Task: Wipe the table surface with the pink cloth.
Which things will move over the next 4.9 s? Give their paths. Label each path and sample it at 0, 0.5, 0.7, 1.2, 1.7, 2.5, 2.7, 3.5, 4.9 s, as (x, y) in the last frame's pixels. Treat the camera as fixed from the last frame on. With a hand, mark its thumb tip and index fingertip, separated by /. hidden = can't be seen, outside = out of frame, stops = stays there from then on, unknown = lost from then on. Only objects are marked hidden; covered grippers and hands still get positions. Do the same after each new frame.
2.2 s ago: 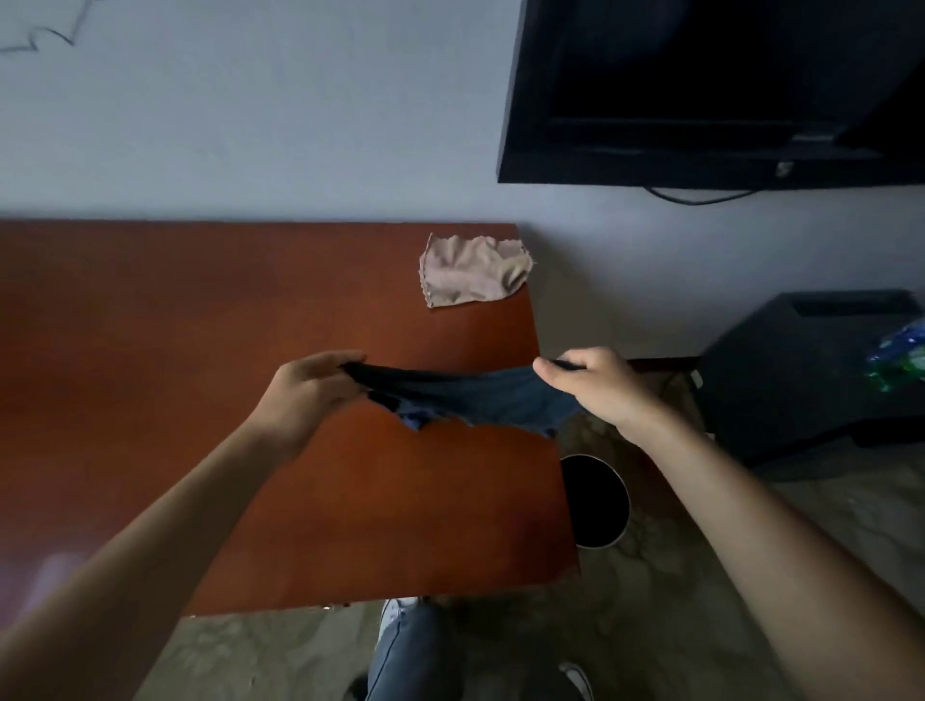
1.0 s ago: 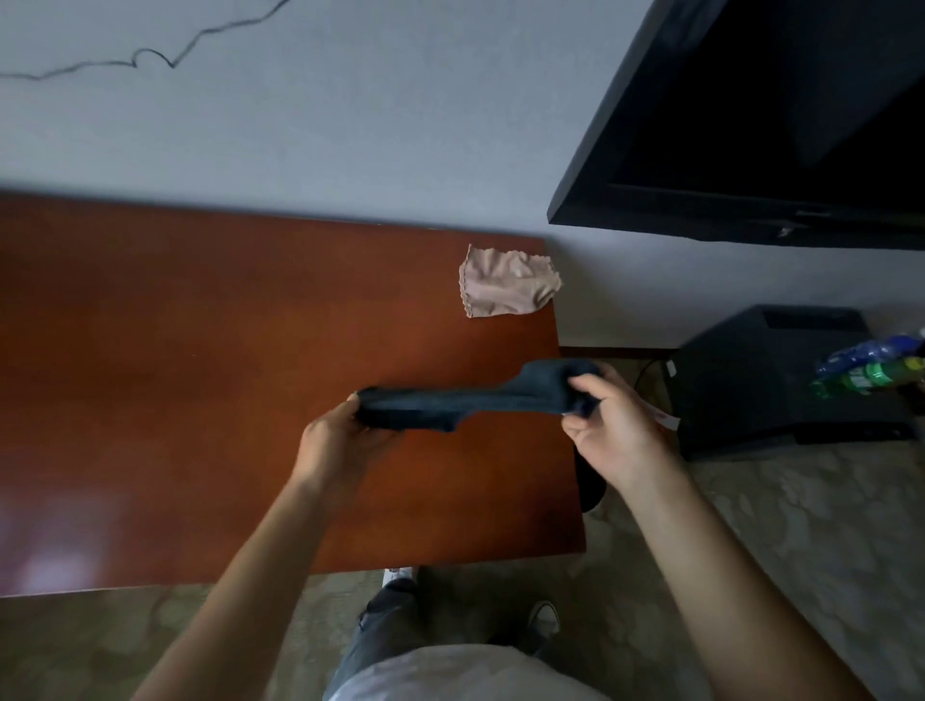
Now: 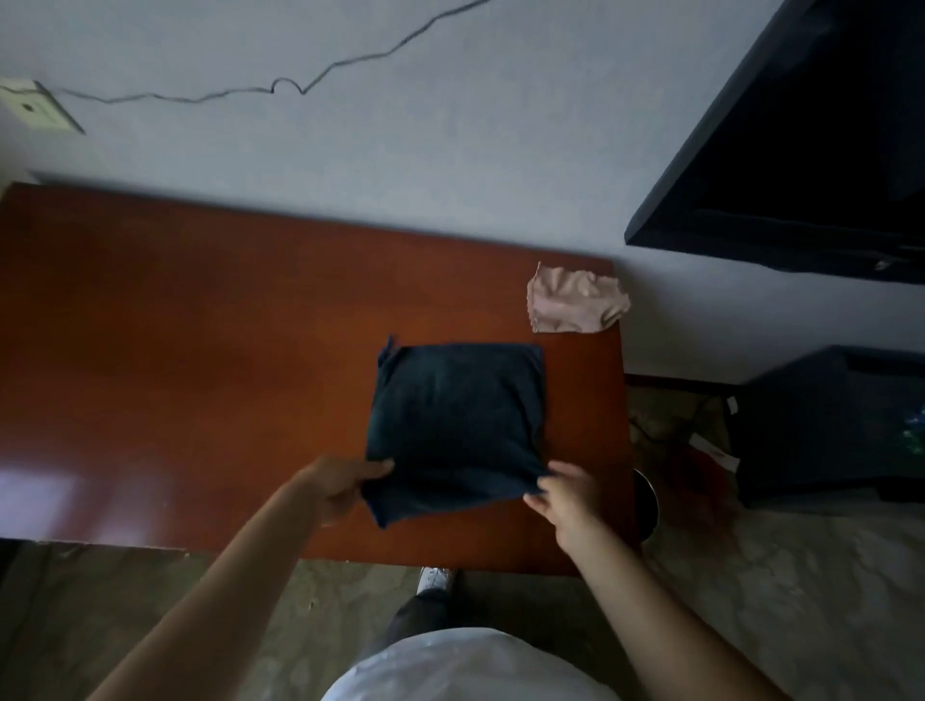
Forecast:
dark blue cloth: (457, 426) (462, 479) (471, 497) (483, 473) (463, 437) (401, 443) (402, 443) (524, 396) (574, 291)
pink cloth: (575, 299) (575, 299) (575, 299) (575, 299) (575, 299) (575, 299) (575, 299) (575, 299) (561, 404)
left hand: (397, 466)/(390, 472) (403, 561)/(397, 550) (385, 585)/(384, 580) (354, 431)/(361, 447) (548, 477)/(536, 473) (362, 494)/(342, 517) (365, 468)/(339, 479) (566, 418)/(565, 376) (607, 286)/(597, 266)
right hand: (541, 489)/(543, 471) (542, 541)/(550, 546) (557, 572)/(563, 577) (590, 462)/(587, 457) (543, 420)/(577, 421) (425, 417)/(418, 409) (482, 459)/(497, 461) (594, 352)/(604, 329) (540, 405)/(557, 371)

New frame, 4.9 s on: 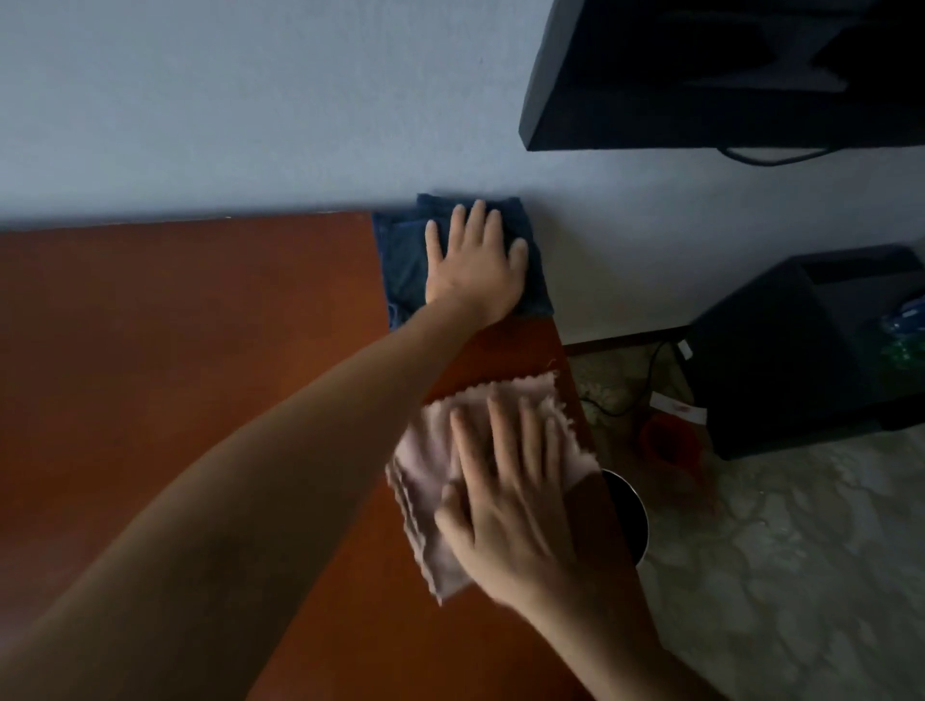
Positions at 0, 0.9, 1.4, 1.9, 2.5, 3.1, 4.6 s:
pink cloth: (484, 470) (519, 476) (534, 673) (417, 641) (585, 658) outside (231, 665)
left hand: (515, 243)/(492, 213) (319, 561)/(284, 482) outside/(300, 673) outside/(292, 680) outside/(293, 674) outside/(295, 680) outside/(328, 618)
right hand: (447, 487)/(464, 413) (473, 502)/(496, 418) outside/(508, 598) (376, 699)/(377, 582) (551, 694)/(596, 588) outside/(520, 673) (441, 615)/(474, 537)

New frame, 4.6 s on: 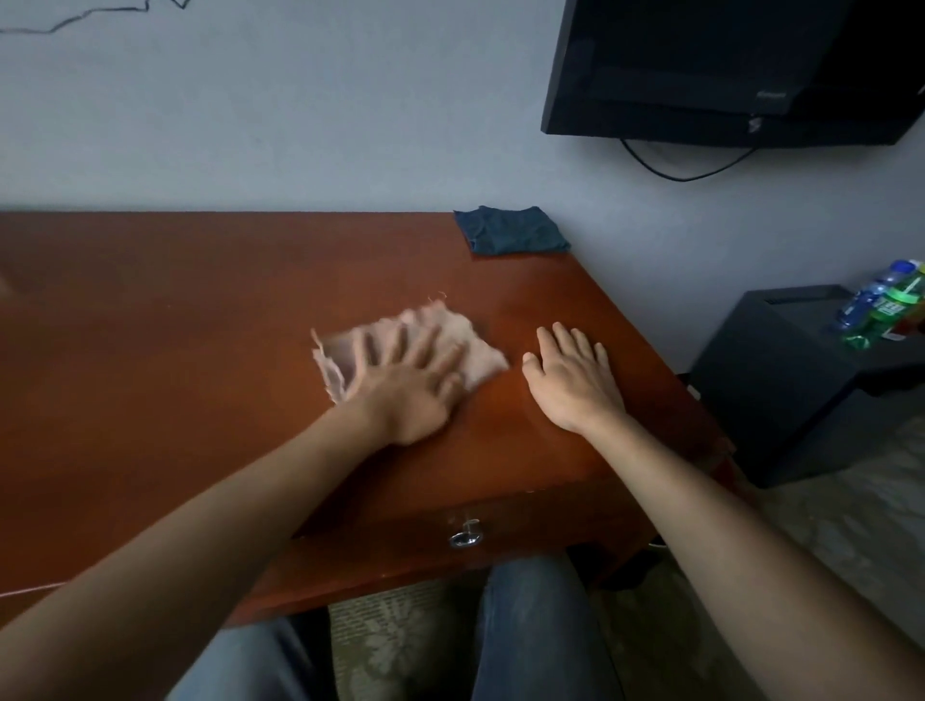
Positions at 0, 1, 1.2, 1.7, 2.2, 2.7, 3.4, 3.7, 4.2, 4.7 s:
pink cloth: (408, 356) (483, 398) (473, 370) (450, 326) (432, 342) (449, 286) (383, 262) (375, 251) (335, 245) (305, 250)
left hand: (462, 373)/(462, 337) (476, 356)/(453, 313) (382, 377)/(378, 341) (347, 372)/(336, 338) (340, 344)/(343, 321) (366, 303)/(362, 275) (365, 298)/(349, 264) (365, 296)/(349, 264) (365, 295)/(353, 265) (343, 307)/(358, 293)
right hand: (529, 352)/(543, 325) (550, 359)/(529, 350) (433, 369)/(482, 339) (408, 334)/(429, 293) (392, 346)/(400, 305) (414, 280)/(434, 254) (356, 264)/(361, 237) (349, 250)/(364, 226) (314, 246)/(321, 221) (279, 254)/(286, 229)

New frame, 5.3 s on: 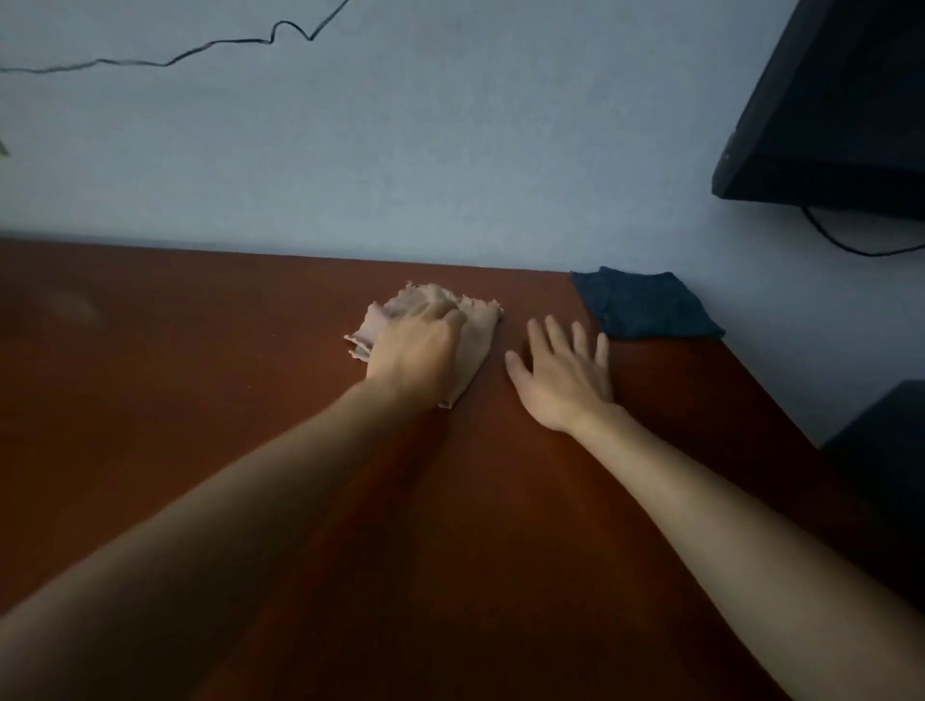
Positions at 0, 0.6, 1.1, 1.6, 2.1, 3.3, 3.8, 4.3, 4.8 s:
pink cloth: (428, 337) (428, 316) (424, 362) (422, 398) (425, 493) (311, 608) outside (481, 663) (368, 561)
left hand: (443, 352)/(459, 319) (468, 321)/(464, 285) (476, 367)/(456, 324) (487, 403)/(463, 351) (489, 512)/(468, 429) (410, 621)/(371, 500) outside/(467, 579) (414, 606)/(434, 549) (217, 656)/(220, 546)
right hand: (511, 346)/(534, 316) (509, 348)/(533, 320) (511, 350)/(535, 325) (512, 348)/(534, 329) (528, 365)/(538, 344) (528, 483)/(541, 418) (545, 493)/(547, 440) (447, 648)/(430, 541) (311, 584)/(298, 503)

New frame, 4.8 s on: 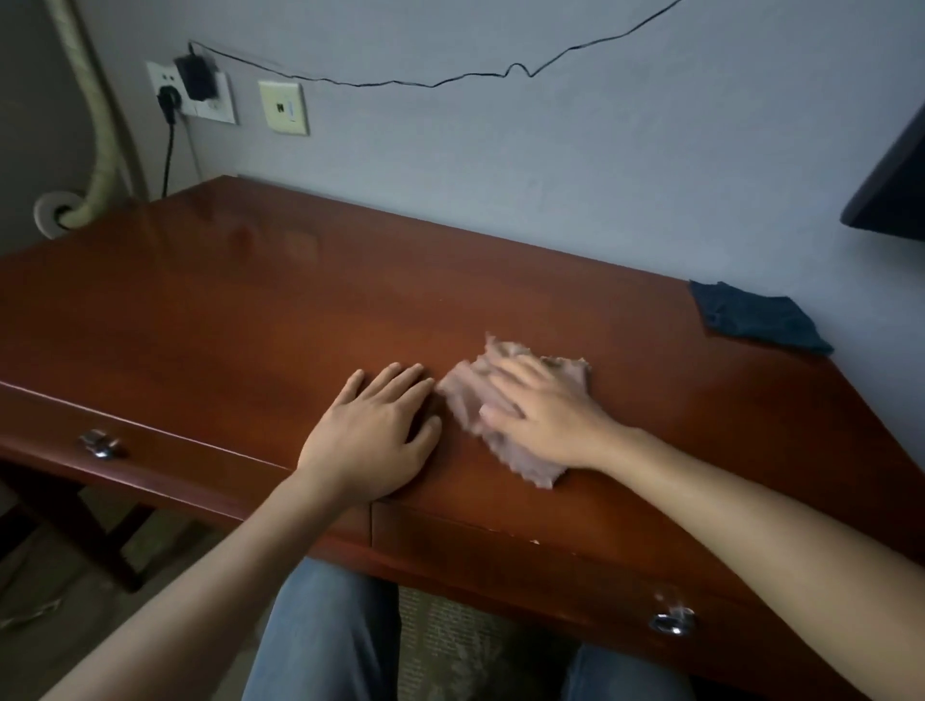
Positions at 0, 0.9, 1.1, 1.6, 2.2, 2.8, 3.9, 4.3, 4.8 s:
pink cloth: (516, 408) (429, 316) (491, 314) (412, 393) (503, 406) (528, 449) (582, 330) (524, 356) (530, 290)
left hand: (438, 412)/(435, 368) (417, 414)/(405, 423) (416, 424)/(411, 431) (311, 373)/(333, 367) (408, 408)/(390, 361) (414, 419)/(403, 362) (483, 338)/(477, 308) stops
right hand: (483, 405)/(475, 364) (434, 290)/(420, 289) (454, 304)/(450, 286) (371, 406)/(372, 351) (455, 405)/(471, 357) (502, 453)/(489, 396) (538, 316)/(563, 295) (493, 355)/(491, 324) (490, 283)/(512, 266)

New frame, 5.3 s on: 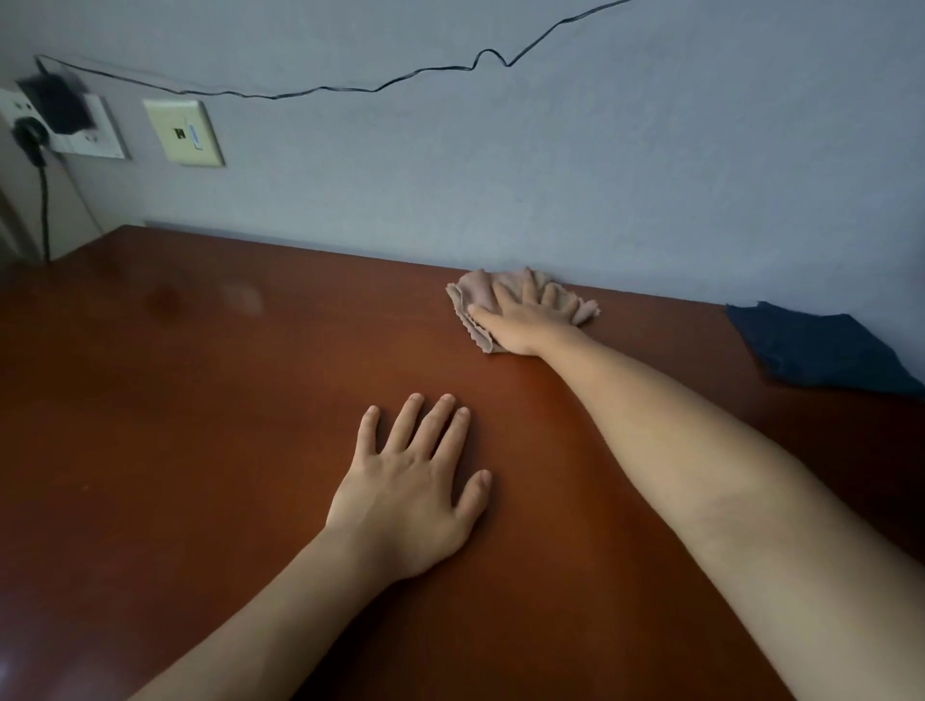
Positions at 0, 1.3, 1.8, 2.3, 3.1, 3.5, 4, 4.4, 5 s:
pink cloth: (517, 306) (496, 386) (473, 307) (463, 297) (435, 328) (442, 458) (314, 587) (409, 683) (280, 550)
left hand: (486, 464)/(466, 397) (472, 374)/(458, 337) (447, 370)/(441, 317) (508, 299)/(477, 275) (493, 341)/(458, 308) (489, 489)/(476, 412) (369, 628)/(362, 498) outside/(470, 592) (104, 541)/(142, 494)
right hand: (469, 304)/(496, 279) (459, 403)/(446, 336) (434, 316)/(450, 280) (580, 348)/(595, 322) (615, 358)/(608, 334) (605, 381)/(613, 353) (616, 429)/(622, 391) (617, 429)/(623, 393) (244, 550)/(249, 486)

